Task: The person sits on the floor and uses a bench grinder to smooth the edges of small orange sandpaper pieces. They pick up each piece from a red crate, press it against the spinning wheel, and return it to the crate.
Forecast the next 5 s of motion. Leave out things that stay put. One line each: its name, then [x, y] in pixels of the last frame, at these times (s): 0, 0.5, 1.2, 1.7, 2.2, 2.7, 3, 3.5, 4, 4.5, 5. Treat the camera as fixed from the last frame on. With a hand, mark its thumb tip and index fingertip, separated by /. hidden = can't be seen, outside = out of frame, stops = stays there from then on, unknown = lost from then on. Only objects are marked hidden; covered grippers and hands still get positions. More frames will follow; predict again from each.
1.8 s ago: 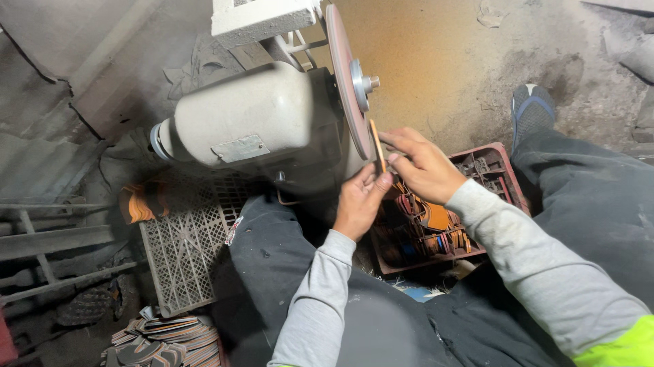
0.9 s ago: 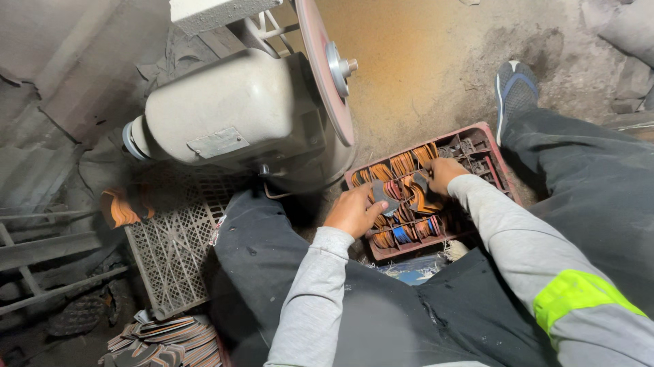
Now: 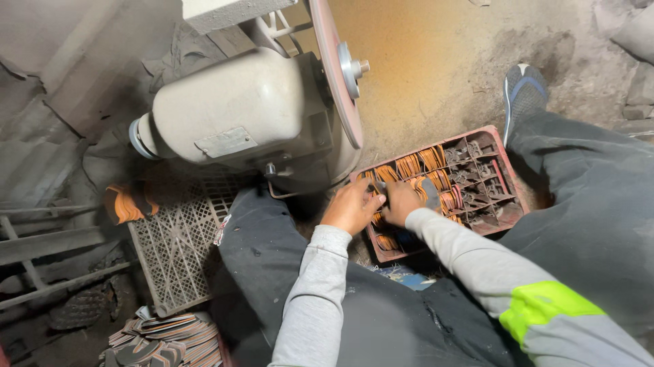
orange and grey curved piece: [381, 191] [401, 158] [367, 137] [371, 134] [369, 153] [363, 125] [366, 141] [398, 170] [370, 129] [372, 151] [369, 130]
left hand: [382, 199]/[369, 181] [393, 186]/[396, 174] [380, 167]/[381, 158] [381, 168]/[382, 149] [385, 184]/[386, 168] [372, 156]/[375, 144] [379, 175]/[385, 161] [396, 192]/[372, 175] [381, 161]/[388, 154] [383, 180]/[382, 163] [377, 163]/[385, 145]
right hand: [384, 207]/[388, 188] [411, 158]/[410, 135] [389, 157]/[371, 129] [387, 147]/[378, 127] [397, 167]/[375, 144] [381, 145]/[366, 111] [387, 167]/[367, 131] [413, 162]/[404, 139] [396, 144]/[377, 121] [400, 163]/[377, 140] [389, 152]/[370, 125]

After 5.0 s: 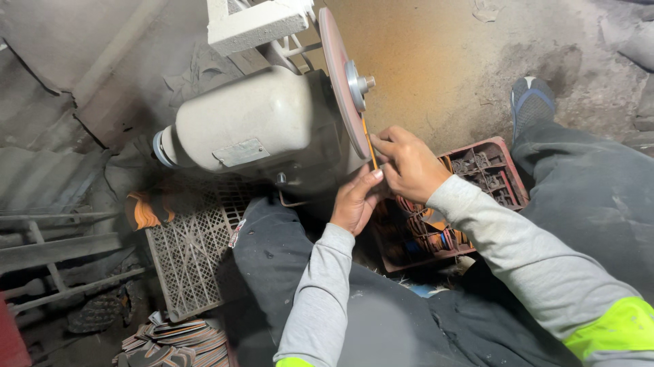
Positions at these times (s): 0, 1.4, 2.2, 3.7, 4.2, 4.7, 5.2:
orange and grey curved piece: [369, 141] [392, 178] [367, 141] [389, 193] [389, 175] [392, 168] [366, 143]
left hand: [377, 172]/[386, 155] [379, 207]/[388, 173] [377, 171]/[386, 165] [399, 203]/[392, 193] [397, 204]/[393, 195] [389, 197]/[379, 173] [375, 172]/[377, 156]
right hand: [387, 161]/[370, 137] [408, 181]/[404, 180] [391, 151]/[373, 127] [413, 195]/[399, 183] [405, 195]/[400, 176] [400, 170]/[397, 159] [386, 157]/[367, 128]

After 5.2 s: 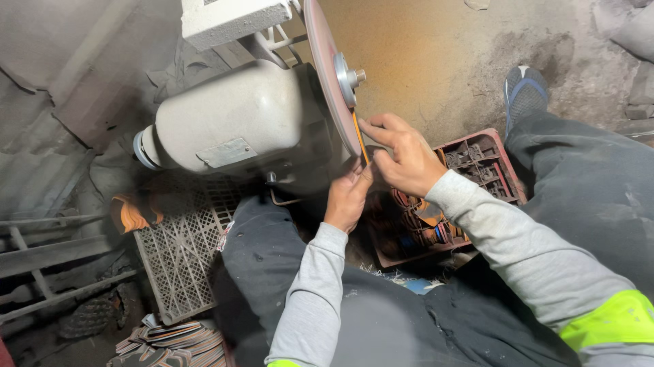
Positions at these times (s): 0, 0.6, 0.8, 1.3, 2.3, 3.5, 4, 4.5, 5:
orange and grey curved piece: [360, 138] [387, 163] [389, 164] [405, 200] [422, 192] hidden hidden hidden hidden
stack of orange and grey curved pieces: hidden hidden hidden hidden [417, 196] [359, 210] [328, 224] [292, 257] [193, 252]
left hand: [370, 167]/[372, 150] [385, 192]/[377, 171] [396, 193]/[384, 173] [385, 189]/[383, 181] [393, 208]/[384, 195] [359, 184]/[361, 179] [324, 196]/[335, 191] [312, 264]/[288, 231] [244, 241]/[222, 229]
right hand: [381, 152]/[360, 122] [411, 173]/[393, 160] [404, 166]/[395, 141] [418, 200]/[421, 191] [419, 202]/[433, 189] [363, 221]/[360, 189] [337, 235]/[336, 201] [313, 237]/[322, 221] [208, 233]/[219, 214]

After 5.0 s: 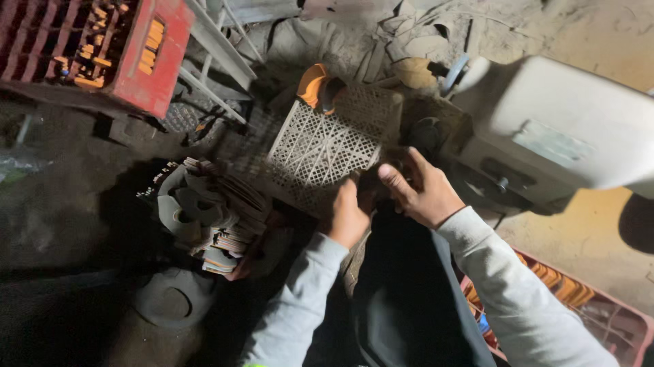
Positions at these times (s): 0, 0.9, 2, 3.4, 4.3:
stack of orange and grey curved pieces: [370, 181] [294, 85] [296, 88] [493, 123] [493, 123]
orange and grey curved piece: hidden [498, 233] [498, 233] [637, 228] [651, 238]
left hand: [367, 193]/[358, 169] [297, 101]/[289, 102] [304, 103]/[286, 101] [635, 269]/[629, 234] [653, 274]/[653, 239]
right hand: [386, 173]/[393, 161] [376, 158]/[376, 142] [410, 206]/[416, 176] outside outside

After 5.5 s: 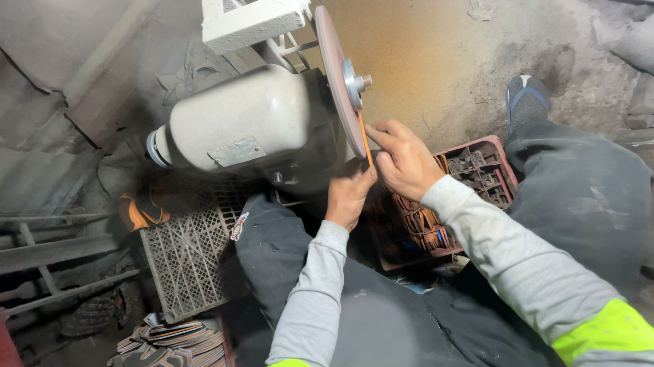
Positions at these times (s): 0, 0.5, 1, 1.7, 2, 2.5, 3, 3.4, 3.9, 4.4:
orange and grey curved piece: [365, 140] [384, 181] [396, 171] [357, 130] [363, 158] [367, 138] [366, 160] [352, 138] [368, 165] [353, 141]
left hand: [377, 169]/[375, 158] [389, 201]/[383, 191] [384, 185]/[375, 168] [364, 156]/[374, 149] [377, 183]/[383, 178] [369, 165]/[376, 158] [380, 187]/[382, 182] [366, 164]/[374, 165] [382, 188]/[380, 181] [367, 174]/[376, 164]
right hand: [383, 152]/[367, 126] [386, 196]/[379, 173] [399, 171]/[396, 151] [378, 145]/[361, 117] [392, 172]/[372, 150] [386, 155]/[371, 127] [397, 180]/[374, 159] [375, 159]/[361, 126] [400, 178]/[386, 167] [378, 169]/[364, 137]

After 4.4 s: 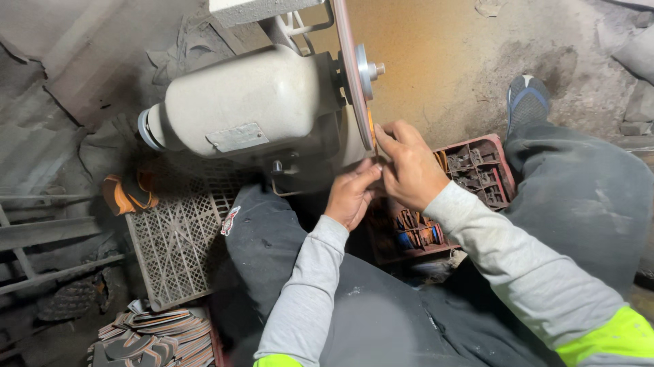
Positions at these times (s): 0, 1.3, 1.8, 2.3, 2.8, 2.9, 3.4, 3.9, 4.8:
orange and grey curved piece: [372, 133] [386, 155] [374, 137] [391, 184] [397, 182] [396, 175] [387, 148] [370, 137] [424, 194]
left hand: [375, 167]/[384, 157] [389, 182]/[388, 179] [382, 170]/[389, 163] [375, 194]/[373, 177] [382, 189]/[383, 171] [379, 180]/[365, 150] [397, 179]/[391, 158] [379, 169]/[383, 159] [388, 201]/[378, 183]
right hand: [389, 162]/[376, 129] [412, 177]/[402, 168] [397, 167]/[379, 133] [411, 179]/[395, 169] [411, 177]/[406, 172] [411, 175]/[411, 171] [398, 157]/[390, 137] [390, 158]/[373, 126] [392, 205]/[390, 197]

